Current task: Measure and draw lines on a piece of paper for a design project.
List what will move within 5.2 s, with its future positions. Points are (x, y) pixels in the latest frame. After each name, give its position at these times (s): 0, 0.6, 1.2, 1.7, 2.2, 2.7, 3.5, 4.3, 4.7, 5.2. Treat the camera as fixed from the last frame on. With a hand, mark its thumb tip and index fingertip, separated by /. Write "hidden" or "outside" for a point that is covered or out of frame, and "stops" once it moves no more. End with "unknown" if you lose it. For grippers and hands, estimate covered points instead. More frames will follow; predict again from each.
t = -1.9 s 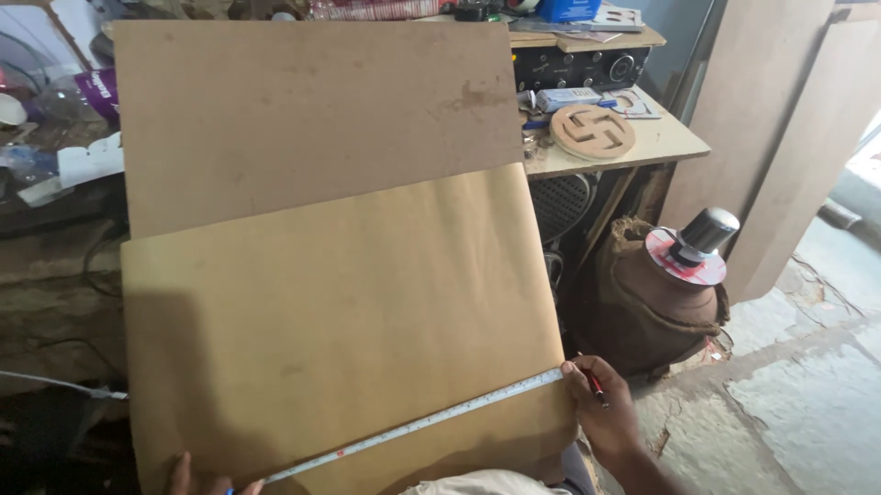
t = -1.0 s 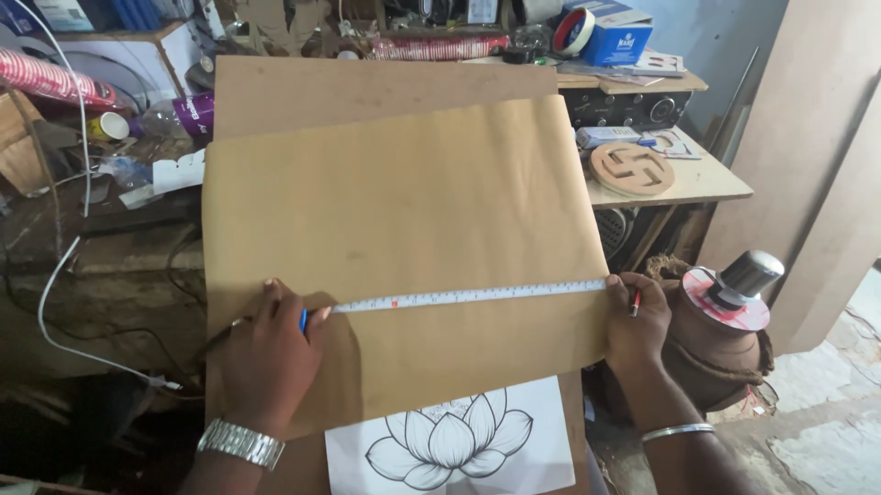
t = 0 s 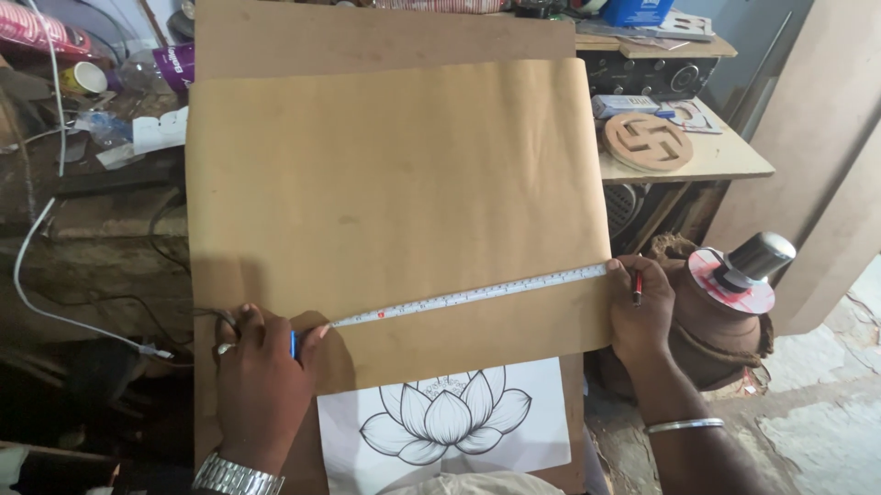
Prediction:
brown paper sheet: (399, 220) (395, 222) (395, 222) (395, 222) (395, 222) (395, 222) (395, 222) (395, 222) (395, 222) (391, 257)
blue tape measure: (454, 298) (457, 298) (452, 299) (456, 299) (454, 300) (456, 299) (457, 299) (454, 301) (450, 299) (435, 248)
red pencil: (637, 285) (639, 292) (638, 321) (474, 337) (472, 337) (470, 338) (470, 339) (469, 341) (480, 345) (458, 392)
left hand: (322, 329)/(276, 330) (323, 322)/(285, 326) (319, 323)/(282, 327) (320, 323)/(286, 324) (321, 325)/(286, 326) (321, 324)/(286, 327) (321, 323)/(287, 327) (322, 325)/(287, 326) (319, 324)/(285, 326) (296, 282)/(259, 289)
right hand: (613, 263)/(613, 265) (615, 275)/(612, 269) (614, 279)/(614, 267) (451, 325)/(442, 315) (448, 328)/(444, 322) (446, 329)/(443, 322) (448, 331)/(445, 326) (449, 334)/(444, 327) (463, 337)/(455, 321) (450, 405)/(441, 373)

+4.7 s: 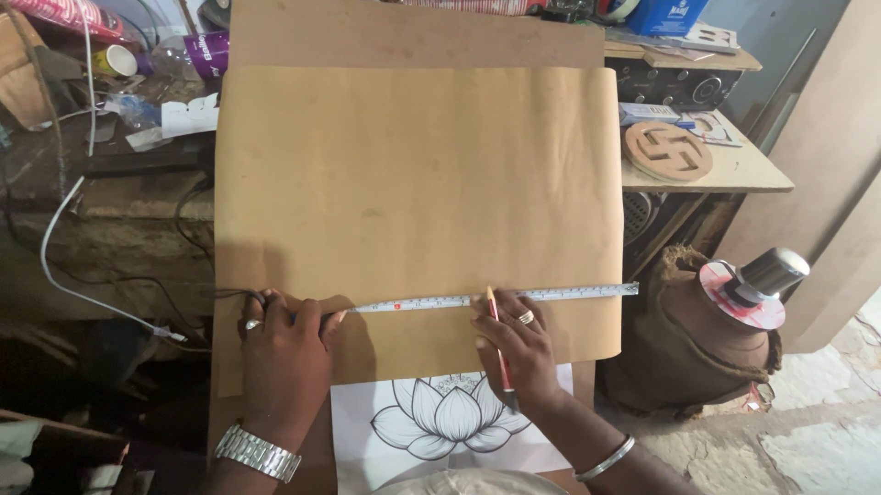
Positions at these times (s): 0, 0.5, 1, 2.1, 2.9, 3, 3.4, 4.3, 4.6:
brown paper sheet: (420, 220) (415, 255) (414, 319) stops
blue tape measure: (471, 300) (459, 248) (453, 198) (465, 199) (492, 200) (502, 199) (507, 195) stops
red pencil: (500, 346) (474, 392) (494, 409) (648, 199) (650, 200) (650, 203) (651, 203) (541, 225) (477, 229)
left hand: (342, 316)/(308, 317) (324, 274)/(287, 278) (321, 224)/(286, 228) (327, 221)/(296, 224) (384, 216)/(353, 209) (398, 213)/(368, 207) (405, 208)/(386, 204) stops
right hand: (483, 337)/(476, 321) (466, 404)/(458, 372) (477, 423)/(481, 407) (620, 181)/(628, 178) (619, 184)/(630, 185) (619, 186)/(630, 187) (619, 185)/(628, 188) (510, 212)/(499, 203) (457, 223)/(455, 220)

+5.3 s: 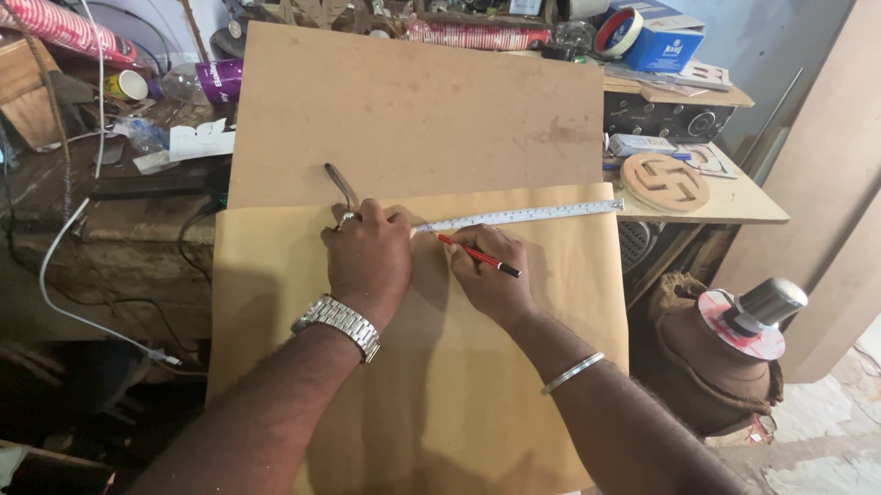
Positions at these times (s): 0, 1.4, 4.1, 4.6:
brown paper sheet: (420, 346) (420, 346) (420, 346) (418, 328)
red pencil: (479, 256) (512, 268) hidden hidden
left hand: (396, 234)/(388, 233) (301, 166)/(268, 164) (417, 305)/(414, 282) (410, 329)/(402, 283)
right hand: (458, 250)/(459, 244) (494, 262)/(487, 242) (783, 126)/(780, 126) (789, 320)/(792, 311)

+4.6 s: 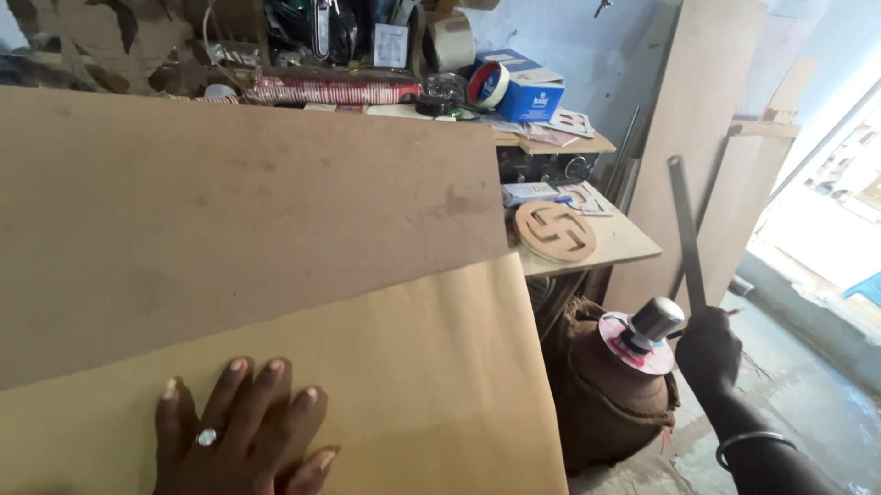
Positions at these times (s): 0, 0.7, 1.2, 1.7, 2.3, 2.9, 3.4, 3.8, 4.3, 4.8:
brown paper sheet: (337, 406) (347, 379) (336, 451) stops
red pencil: hidden (495, 466) outside outside outside outside outside outside (472, 413) (371, 293)
steel ruler: (687, 241) (420, 343) (360, 412) (373, 415) (375, 417) (378, 417) (374, 415) (374, 419) stops
left hand: (326, 455)/(308, 395) (383, 428)/(343, 328) (389, 443)/(329, 343) (395, 439)/(323, 328) (394, 454)/(323, 321) (395, 457)/(328, 319) (393, 462)/(331, 319) (393, 466)/(328, 318) (395, 474)/(326, 320) (392, 480)/(332, 321)
right hand: (688, 327)/(689, 318) (487, 491)/(481, 440) outside outside outside outside outside outside (450, 410)/(446, 397) (364, 305)/(359, 275)

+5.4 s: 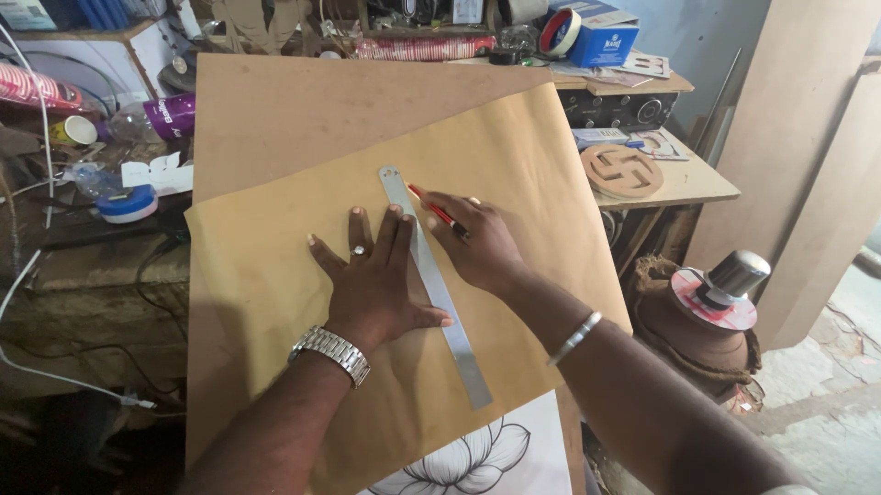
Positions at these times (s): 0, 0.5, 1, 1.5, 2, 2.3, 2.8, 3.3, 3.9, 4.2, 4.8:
red pencil: (438, 212) (498, 361) (544, 419) (534, 406) (533, 410) (534, 411) (531, 417) (522, 406) (531, 440) (556, 457) (542, 461)
steel ruler: (435, 286) (435, 286) (435, 286) (433, 293) (441, 302) stops
left hand: (445, 329)/(405, 216) (446, 323)/(401, 213) (445, 325)/(400, 214) (446, 337)/(400, 232) (452, 346)/(408, 237) stops
right hand: (430, 222)/(427, 197) (496, 379)/(490, 348) (538, 436)/(532, 400) (526, 426)/(520, 397) (527, 432)/(519, 400) (526, 434)/(521, 402) (524, 436)/(519, 397) (514, 423)/(509, 385) (526, 464)/(517, 420) (553, 474)/(540, 440) (537, 480)/(525, 443)

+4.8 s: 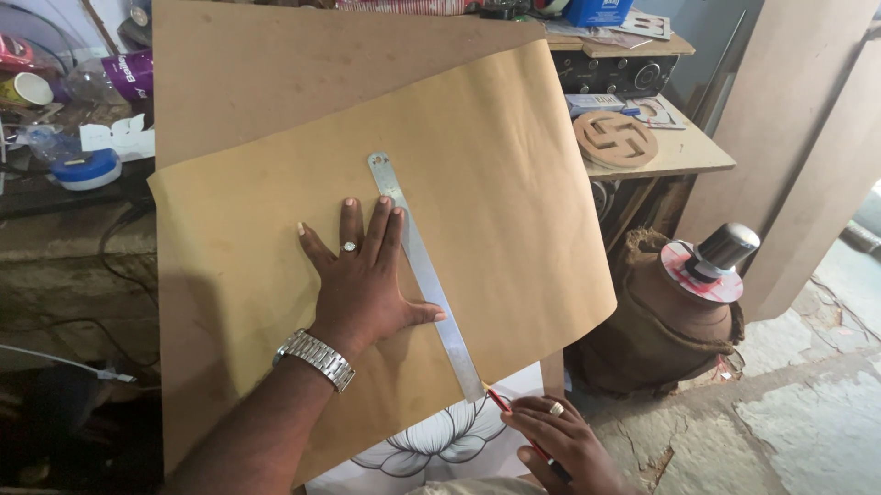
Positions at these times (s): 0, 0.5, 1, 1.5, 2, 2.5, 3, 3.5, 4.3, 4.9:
brown paper sheet: (385, 254) (385, 254) (378, 305) stops
red pencil: (524, 432) (531, 365) (501, 378) (500, 394) (502, 396) (504, 395) (509, 395) (485, 402) (476, 403) (403, 255)
steel ruler: (427, 275) (413, 288) (393, 354) (390, 275) stops
left hand: (438, 321)/(394, 210) (424, 332)/(384, 218) (407, 397)/(364, 285) (401, 316)/(360, 202) stops
right hand: (520, 450)/(508, 415) (520, 385)/(514, 352) (492, 411)/(490, 372) (491, 425)/(490, 391) (493, 427)/(491, 389) (492, 424)/(491, 390) (499, 422)/(496, 383) (481, 427)/(470, 378) (472, 430)/(465, 381) (397, 280)/(394, 236)

